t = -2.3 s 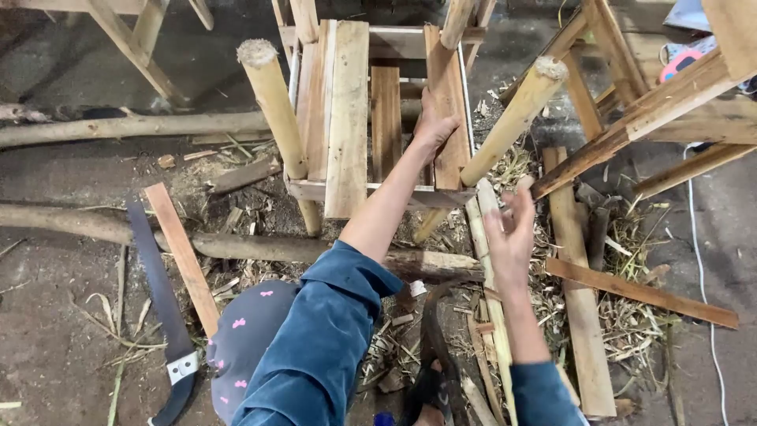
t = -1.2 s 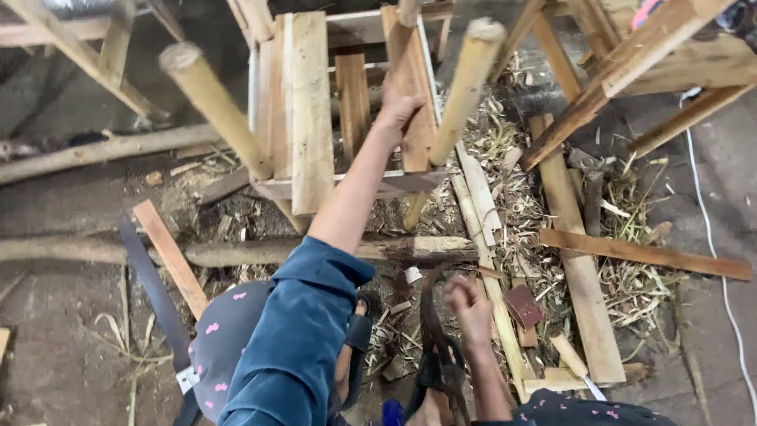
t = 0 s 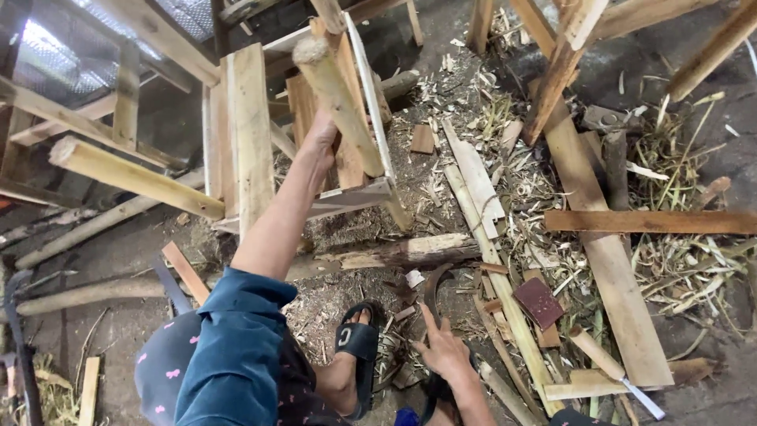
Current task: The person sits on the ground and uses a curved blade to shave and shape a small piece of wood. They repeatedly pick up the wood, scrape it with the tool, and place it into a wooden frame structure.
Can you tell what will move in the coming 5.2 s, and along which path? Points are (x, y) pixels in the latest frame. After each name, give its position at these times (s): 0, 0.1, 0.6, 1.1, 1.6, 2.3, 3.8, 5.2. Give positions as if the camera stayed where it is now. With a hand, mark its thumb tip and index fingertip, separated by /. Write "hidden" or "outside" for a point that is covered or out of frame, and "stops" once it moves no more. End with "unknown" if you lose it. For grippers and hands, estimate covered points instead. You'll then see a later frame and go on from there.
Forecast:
notched reddish-brown wooden plank: (345, 106) (343, 120) (354, 94) (358, 93) (360, 91) (363, 123) (370, 127) (352, 127)
curved billhook blade with long handle: (434, 319) (434, 320) (439, 331) (497, 300) (488, 299) (473, 263) (444, 264) (437, 259)
left hand: (360, 118)/(333, 92) (362, 115)/(334, 90) (367, 108)/(339, 83) (364, 98)/(331, 85) (342, 118)/(338, 111) (364, 82)/(314, 77) (330, 71)/(332, 69) (344, 58)/(305, 47)
right hand: (418, 341)/(424, 301) (421, 340)/(426, 300) (446, 342)/(454, 302) (483, 318)/(482, 270) (480, 305)/(474, 265) (469, 286)/(466, 252) (439, 274)/(438, 251) (428, 267)/(431, 246)

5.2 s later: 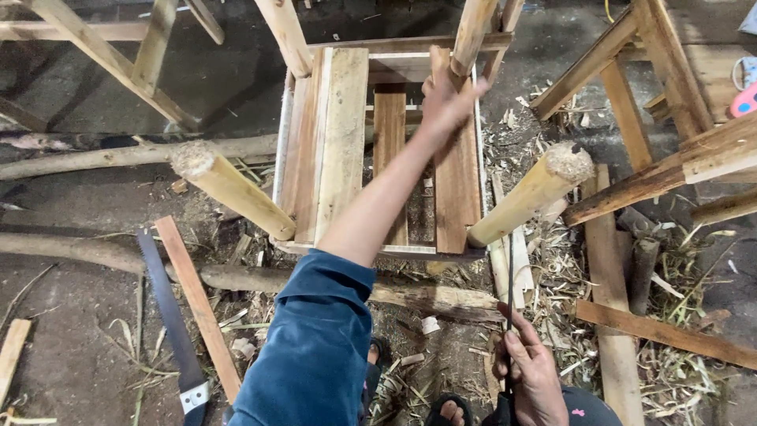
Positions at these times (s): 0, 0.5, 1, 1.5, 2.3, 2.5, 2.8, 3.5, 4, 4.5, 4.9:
notched reddish-brown wooden plank: (457, 154) (463, 146) (467, 142) (451, 129) (408, 412) (422, 420) outside outside outside outside outside
curved billhook blade with long handle: (510, 325) (527, 330) (543, 339) (556, 346) outside outside outside outside outside outside outside
left hand: (489, 83)/(434, 44) (439, 98)/(441, 120) (455, 121)/(451, 119) (438, 111)/(427, 100) (434, 414)/(472, 373) (426, 419)/(462, 382) outside/(467, 410) outside/(445, 398) outside outside/(491, 420) outside
right hand: (505, 336)/(502, 307) (526, 344)/(521, 314) (543, 354)/(538, 324) (562, 355)/(552, 329) outside outside outside outside outside outside outside

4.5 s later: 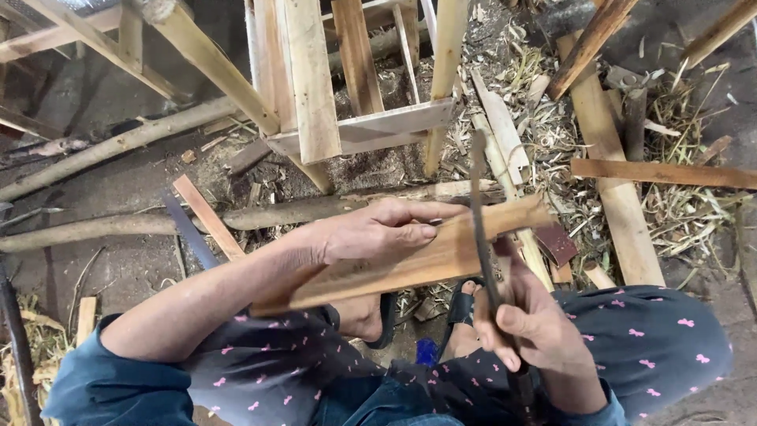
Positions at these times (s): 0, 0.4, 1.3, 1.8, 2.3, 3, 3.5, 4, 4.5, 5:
notched reddish-brown wooden plank: (408, 260) (405, 264) (405, 266) (406, 270) (394, 267) (445, 180) (442, 105) (461, 120) (515, 236) (462, 224)
curved billhook blade with long handle: (488, 275) (477, 282) (472, 282) (474, 281) (509, 278) (641, 237) (588, 249) (567, 298) (631, 313) (497, 281)
left hand: (430, 237)/(461, 215) (426, 240)/(458, 228) (422, 242)/(452, 229) (432, 249)/(471, 227) (428, 243)/(459, 217) (414, 200)/(410, 204) (425, 160)/(422, 132) (447, 119)/(431, 78) (500, 216)/(508, 209) (454, 214)/(447, 219)
right hand: (503, 314)/(486, 224) (488, 323)/(487, 218) (478, 330)/(479, 216) (481, 321)/(478, 231) (517, 323)/(500, 241) (655, 264)/(615, 176) (597, 271)/(562, 189) (571, 376)/(536, 243) (604, 328)/(624, 260) (481, 284)/(488, 317)

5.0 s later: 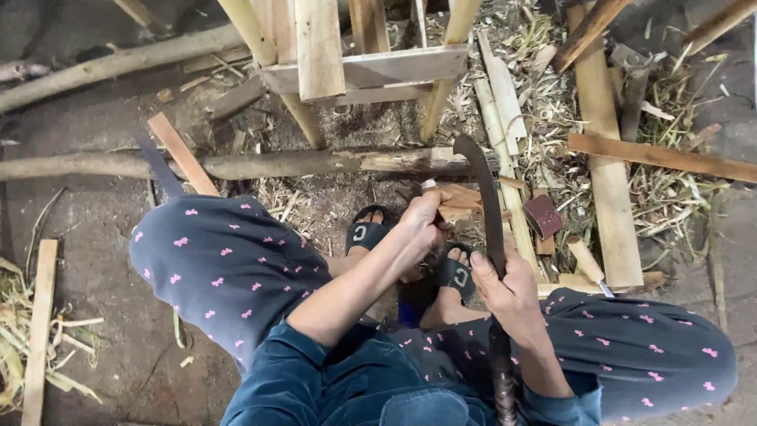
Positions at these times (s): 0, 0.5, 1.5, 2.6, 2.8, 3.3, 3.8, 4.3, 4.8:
notched reddish-brown wooden plank: (455, 204) (449, 205) (440, 207) (433, 208) (436, 205) (425, 212) stops
curved billhook blade with long handle: (496, 248) (477, 236) (469, 229) (458, 228) (458, 226) (503, 225) (453, 229) stops
left hand: (450, 192)/(441, 198) (443, 194)/(438, 200) (432, 201)/(429, 202) (420, 194)/(420, 198) (427, 201)/(426, 202) (430, 195)/(424, 197) (425, 199)/(422, 201) stops
right hand: (480, 251)/(483, 283) (462, 236)/(453, 247) (453, 225)/(448, 233) (444, 235)/(453, 191) (444, 229)/(454, 186) (483, 202)/(483, 180) (436, 230)/(455, 185) (440, 232)/(438, 208) (439, 233)/(435, 207)

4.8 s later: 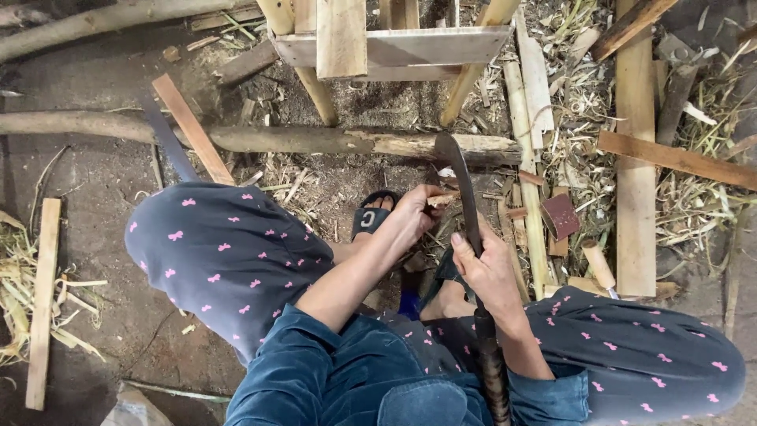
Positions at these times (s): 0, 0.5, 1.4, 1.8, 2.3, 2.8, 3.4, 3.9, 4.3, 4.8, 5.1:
notched reddish-brown wooden plank: (439, 204) (441, 203) (444, 201) (440, 203) (441, 204) (440, 195) (447, 188) (447, 188) (457, 202) (444, 169) (450, 177)
curved billhook blade with long handle: (473, 234) (473, 235) (474, 233) (474, 237) (475, 239) (475, 227) (477, 223) (484, 232) (543, 243) (577, 244) (558, 236)
left hand: (441, 194)/(436, 192) (440, 194)/(435, 193) (438, 189)/(435, 191) (435, 193)/(432, 195) (436, 197)/(435, 195) (437, 188)/(437, 189) (440, 190)/(437, 186) (439, 192)/(440, 185) (467, 187)/(466, 194) (440, 180)/(436, 172) (440, 186)/(435, 178)
right hand: (459, 236)/(457, 207) (455, 235)/(452, 218) (460, 235)/(459, 210) (457, 240)/(458, 212) (462, 239)/(474, 199) (463, 227)/(474, 187) (469, 223)/(478, 189) (484, 211)/(494, 240) (543, 244)/(528, 188) (566, 229)/(563, 265) (551, 233)/(551, 253)

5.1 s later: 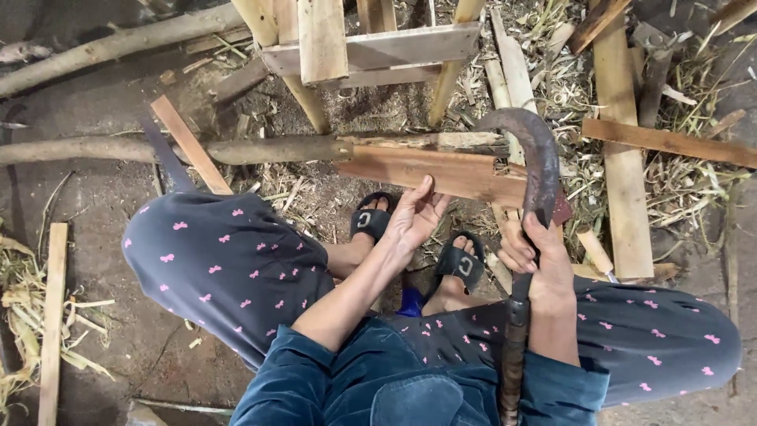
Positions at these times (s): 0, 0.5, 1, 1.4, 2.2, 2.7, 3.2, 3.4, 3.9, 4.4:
notched reddish-brown wooden plank: (435, 173) (404, 180) (403, 192) (400, 192) (362, 101) (357, 117) outside outside outside outside
curved billhook blade with long handle: (537, 215) (539, 218) (530, 217) (530, 215) (462, 237) (510, 222) (511, 222) (501, 219) (492, 214) (483, 215)
left hand: (426, 182)/(421, 175) (431, 186)/(418, 171) (443, 190)/(440, 180) (448, 192)/(445, 176) (391, 135)/(389, 135) (372, 132)/(378, 133) outside outside outside outside
right hand: (531, 214)/(533, 233) (533, 217)/(535, 227) (550, 207)/(538, 173) (536, 207)/(535, 175) (477, 219)/(445, 229) (512, 200)/(521, 174) (510, 209)/(508, 184) (499, 212)/(497, 193) (489, 212)/(480, 201) (479, 216)/(472, 202)

